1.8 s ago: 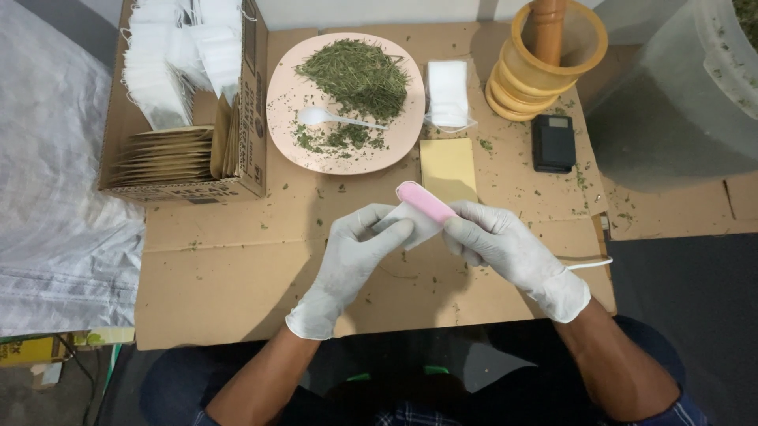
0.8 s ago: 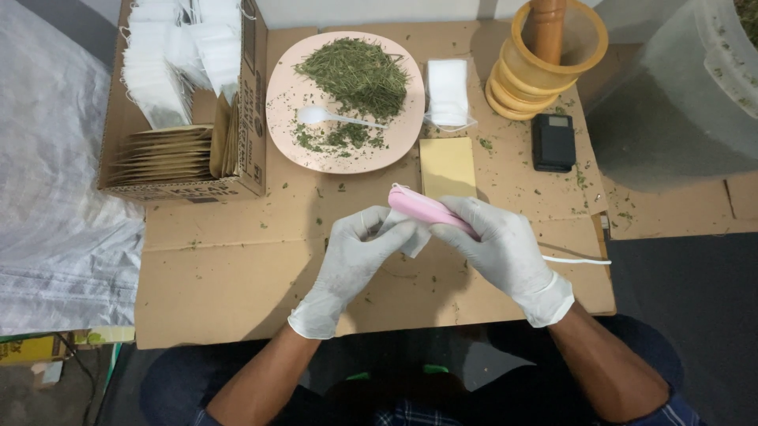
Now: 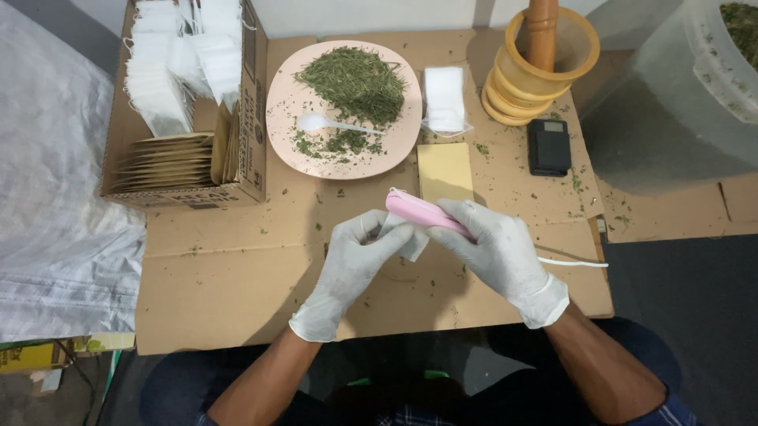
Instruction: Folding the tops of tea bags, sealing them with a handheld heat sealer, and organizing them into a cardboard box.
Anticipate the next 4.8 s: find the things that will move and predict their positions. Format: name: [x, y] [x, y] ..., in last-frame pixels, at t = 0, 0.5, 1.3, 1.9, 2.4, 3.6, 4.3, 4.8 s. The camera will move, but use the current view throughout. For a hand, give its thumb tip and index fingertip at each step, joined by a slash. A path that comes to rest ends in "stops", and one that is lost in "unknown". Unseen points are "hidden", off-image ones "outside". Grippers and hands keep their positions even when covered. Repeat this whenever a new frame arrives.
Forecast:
pink handheld heat sealer: [436, 217] [433, 221] [539, 203] [512, 210] [503, 218] stops
white filled tea bag: [407, 238] [406, 237] [366, 196] [345, 188] [343, 185] [362, 222] [377, 237] [375, 246]
brown paper pouch: [445, 173] [445, 173] [445, 173] [445, 173] [445, 173] [390, 199] [389, 213] [357, 236]
left hand: [415, 228]/[411, 236] [413, 229]/[410, 237] [368, 201]/[367, 200] [346, 193]/[346, 188] [346, 192]/[345, 188] [358, 235]/[358, 234] [316, 182]/[336, 170] [358, 234]/[373, 226]
right hand: [436, 233]/[435, 205] [436, 238]/[433, 207] [522, 213]/[548, 178] [500, 208]/[517, 177] [445, 217]/[444, 196] [418, 205]/[400, 197] [398, 234]/[395, 227] [397, 238]/[390, 232]

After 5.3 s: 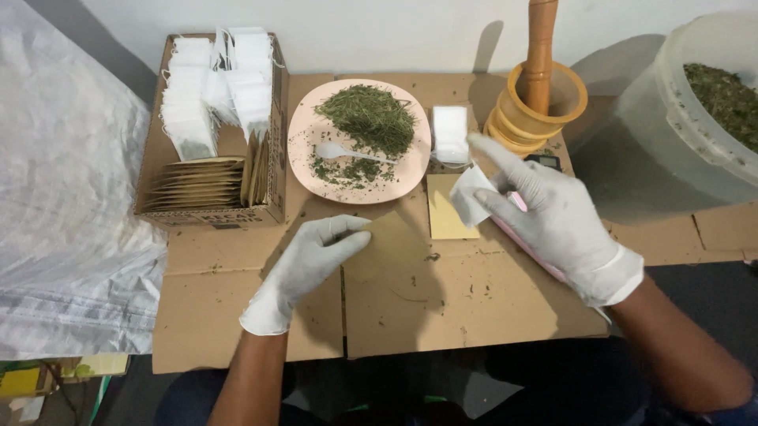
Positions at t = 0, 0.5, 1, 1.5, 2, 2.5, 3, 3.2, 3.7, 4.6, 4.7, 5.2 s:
white filled tea bag: [473, 196] [419, 226] [420, 250] [420, 273] [416, 275] [426, 274] [435, 273] [439, 279] hidden hidden hidden [476, 218]
brown paper pouch: [387, 246] [389, 253] [400, 234] [395, 236] [400, 249] [396, 237] [403, 252] [405, 263] [415, 268] [410, 259] [411, 260] [406, 249]
left hand: [373, 239]/[381, 228] [376, 243]/[386, 214] [380, 230]/[383, 207] [389, 236]/[392, 210] [389, 240]/[397, 215] [409, 252]/[401, 209] [399, 280]/[414, 210] [413, 301]/[422, 219] [428, 307]/[420, 236] [411, 286]/[409, 235] [410, 286]/[410, 234] [419, 274]/[399, 225]
right hand: [480, 197]/[473, 144] [430, 244]/[421, 250] [416, 239]/[427, 241] [395, 251]/[405, 248] [394, 252]/[393, 254] [412, 248]/[422, 240] [416, 252]/[435, 260] [414, 267]/[433, 277] [429, 263]/[409, 250] [436, 259]/[415, 234] [437, 261]/[419, 237] [486, 218]/[486, 213]

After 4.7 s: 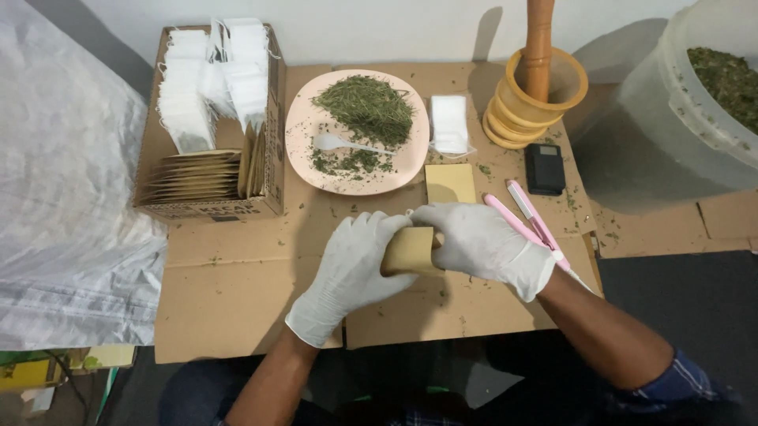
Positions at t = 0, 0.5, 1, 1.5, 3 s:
white filled tea bag: hidden [473, 206] [441, 212] [441, 206] [414, 207]
brown paper pouch: [410, 251] [405, 240] [406, 242] [404, 238] [393, 223]
left hand: [409, 277]/[408, 225] [417, 264]/[398, 215] [423, 276]/[398, 211] [427, 272]/[395, 204] [396, 241]/[374, 189]
right hand: [436, 251]/[418, 228] [483, 206]/[483, 201] [448, 213]/[445, 197] [441, 216]/[445, 186] [419, 220]/[411, 218]

